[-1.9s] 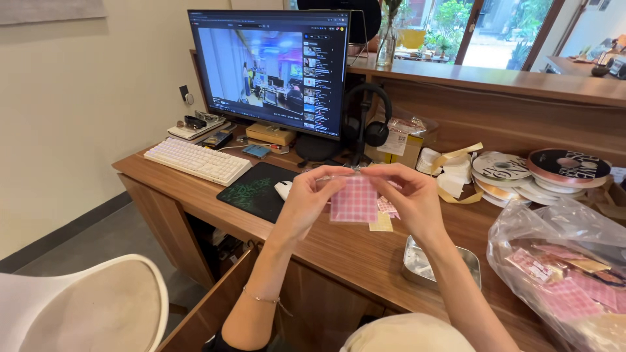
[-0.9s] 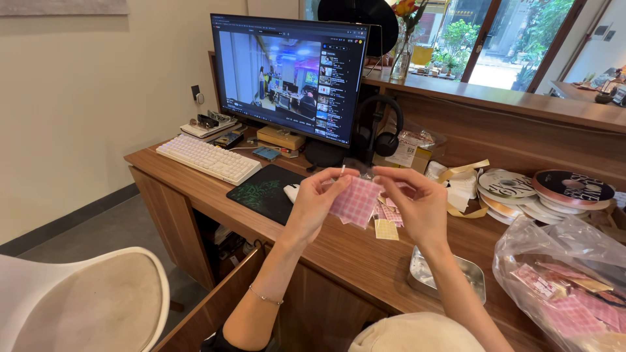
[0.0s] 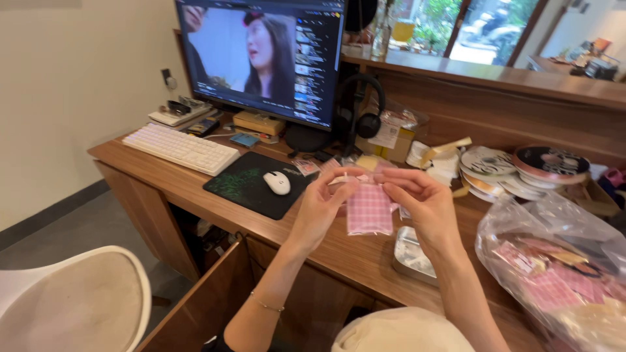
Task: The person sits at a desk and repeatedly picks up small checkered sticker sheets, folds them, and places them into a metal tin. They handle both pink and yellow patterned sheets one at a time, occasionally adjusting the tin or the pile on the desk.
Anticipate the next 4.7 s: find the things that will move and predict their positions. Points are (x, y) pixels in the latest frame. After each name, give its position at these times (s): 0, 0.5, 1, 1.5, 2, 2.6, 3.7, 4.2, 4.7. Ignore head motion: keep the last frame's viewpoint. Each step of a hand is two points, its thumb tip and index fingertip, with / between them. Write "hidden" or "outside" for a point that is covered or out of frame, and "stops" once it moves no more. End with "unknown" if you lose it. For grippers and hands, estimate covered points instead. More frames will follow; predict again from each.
pink checkered sticker packet: (369, 207) (431, 229) (438, 227) (435, 225) (434, 227) (420, 240) (544, 282) stops
pink checkered sticker packet: hidden (345, 192) (345, 192) (345, 192) (345, 192) (345, 192) (322, 201) (393, 207) (394, 214)
left hand: (359, 182)/(363, 168) (421, 206)/(430, 199) (435, 212)/(435, 211) (437, 215)/(434, 211) (437, 217)/(434, 207) (416, 230)/(414, 221) (323, 205)/(301, 191) (403, 220)/(395, 196) (396, 198)/(388, 184)
right hand: (380, 187)/(384, 168) (449, 214)/(450, 201) (459, 223)/(454, 216) (459, 221)/(450, 218) (443, 225)/(461, 201) (431, 243)/(442, 224) (449, 214)/(445, 209) (401, 197)/(403, 193) (411, 196)/(406, 193)

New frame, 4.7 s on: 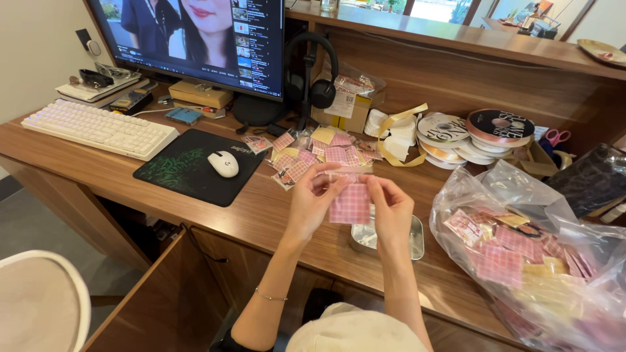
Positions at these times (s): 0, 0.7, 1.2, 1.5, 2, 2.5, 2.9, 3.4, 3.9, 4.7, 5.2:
pink checkered sticker packet: (349, 201) (393, 198) (384, 220) (386, 232) (388, 236) (392, 234) (398, 243) (415, 236) (440, 226) (385, 216) (375, 213)
left hand: (350, 183)/(341, 166) (375, 196)/(376, 188) (387, 206)/(390, 198) (387, 206)/(389, 200) (380, 213)/(383, 207) (383, 210)/(386, 208) (383, 221)/(386, 216) (389, 199)/(391, 199) (371, 221)/(369, 218) (384, 196)/(386, 188) (364, 185)/(372, 180)
right hand: (367, 178)/(362, 175) (408, 189)/(414, 180) (390, 207)/(388, 200) (386, 212)/(384, 203) (384, 221)/(382, 214) (387, 223)/(382, 214) (388, 226)/(380, 219) (410, 229)/(406, 219) (452, 211)/(456, 203) (398, 198)/(402, 189) (395, 197)/(398, 182)

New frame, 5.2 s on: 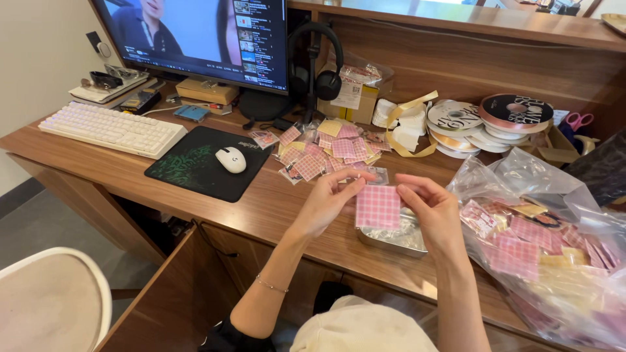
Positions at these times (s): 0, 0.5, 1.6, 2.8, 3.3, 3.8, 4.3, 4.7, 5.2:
pink checkered sticker packet: (378, 206) (385, 212) (378, 202) (376, 200) (501, 241) (504, 248) (508, 257) stops
yellow checkered sticker packet: (329, 181) (329, 181) (329, 181) (329, 181) (329, 181) (339, 187) (336, 175) (366, 225) (406, 233)
left hand: (365, 178)/(374, 173) (376, 195)/(377, 184) (369, 181)/(375, 176) (377, 185)/(379, 172) (314, 170)/(314, 166) (335, 186)/(315, 170) (347, 173)/(340, 157) (376, 225)/(372, 203) (402, 214)/(391, 188)
right hand: (398, 189)/(400, 174) (397, 195)/(400, 179) (401, 198)/(396, 191) (392, 197)/(404, 176) (517, 218)/(517, 219) (497, 205)/(508, 196) (370, 181)/(375, 165) (395, 208)/(399, 198) (420, 219)/(419, 212)

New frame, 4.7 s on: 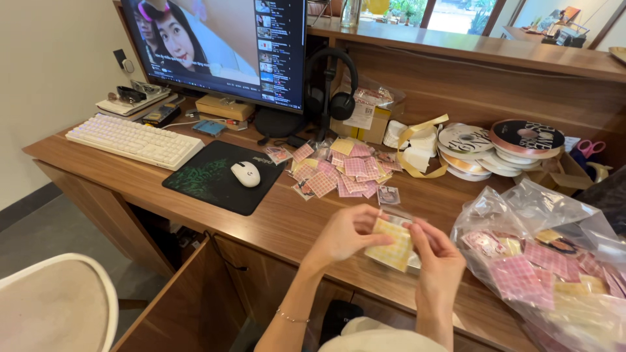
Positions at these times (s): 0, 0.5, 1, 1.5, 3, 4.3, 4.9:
yellow checkered sticker packet: (390, 243) (421, 252) (410, 278) (411, 286) (451, 265) (456, 265) (449, 245)
left hand: (393, 244)/(388, 221) (419, 234)/(408, 207) (419, 254)/(422, 242) (410, 252)/(414, 249) (385, 244)/(391, 243) (399, 242)/(417, 236) (405, 216)/(405, 205)
right hand: (412, 228)/(416, 218) (436, 239)/(435, 232) (415, 257)/(411, 249) (413, 262)/(405, 255) (472, 249)/(473, 239) (480, 249)/(480, 241) (468, 231)/(469, 223)

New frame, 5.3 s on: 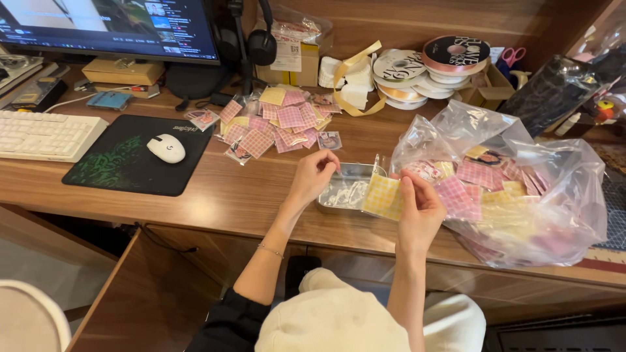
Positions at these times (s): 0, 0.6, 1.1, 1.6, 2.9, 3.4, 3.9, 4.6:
yellow checkered sticker packet: (384, 197) (385, 198) (386, 198) (342, 187) (323, 186) (320, 179) (315, 177) (308, 176)
left hand: (334, 168)/(341, 170) (347, 189)/(347, 187) (343, 189)/(346, 161) (344, 160)/(348, 148) (312, 159)/(320, 148) (316, 163)/(321, 153) (312, 158)/(317, 152) (306, 149)/(316, 148)
right hand: (403, 177)/(405, 169) (406, 178)/(407, 170) (408, 177)/(409, 169) (357, 160)/(355, 149) (345, 161)/(339, 147) (350, 160)/(344, 146) (342, 163)/(334, 155) (337, 167)/(323, 165)

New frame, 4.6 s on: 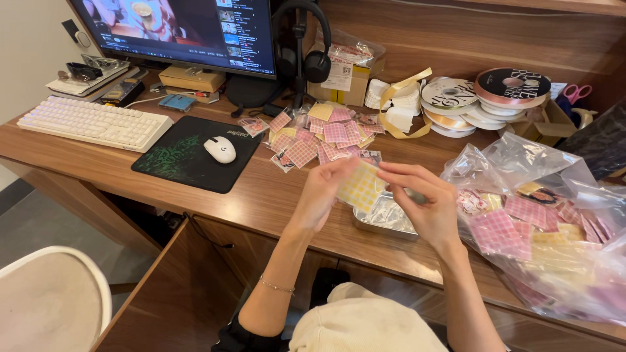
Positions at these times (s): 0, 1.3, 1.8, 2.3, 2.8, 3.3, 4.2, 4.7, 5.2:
yellow checkered sticker packet: (361, 186) (365, 190) (538, 200) (507, 242) stops
pale pink checkered sticker packet: (300, 153) (300, 153) (300, 153) (306, 152) (312, 161) (333, 198) (343, 236) (364, 210) (418, 186)
left hand: (359, 160)/(368, 161) (367, 176)/(371, 164) (271, 140)/(281, 133) (306, 163)/(287, 148) (302, 166)/(304, 161) (320, 193)/(304, 180) (328, 219)/(334, 201) (353, 182)/(358, 178) (389, 204)/(391, 202)
right hand: (388, 181)/(376, 177) (389, 183)/(386, 176) (572, 191)/(575, 204) (531, 203)/(545, 202) (417, 185)/(414, 172) (346, 171)/(346, 158) (347, 214)/(335, 207) (365, 194)/(359, 183) (431, 169)/(428, 160)

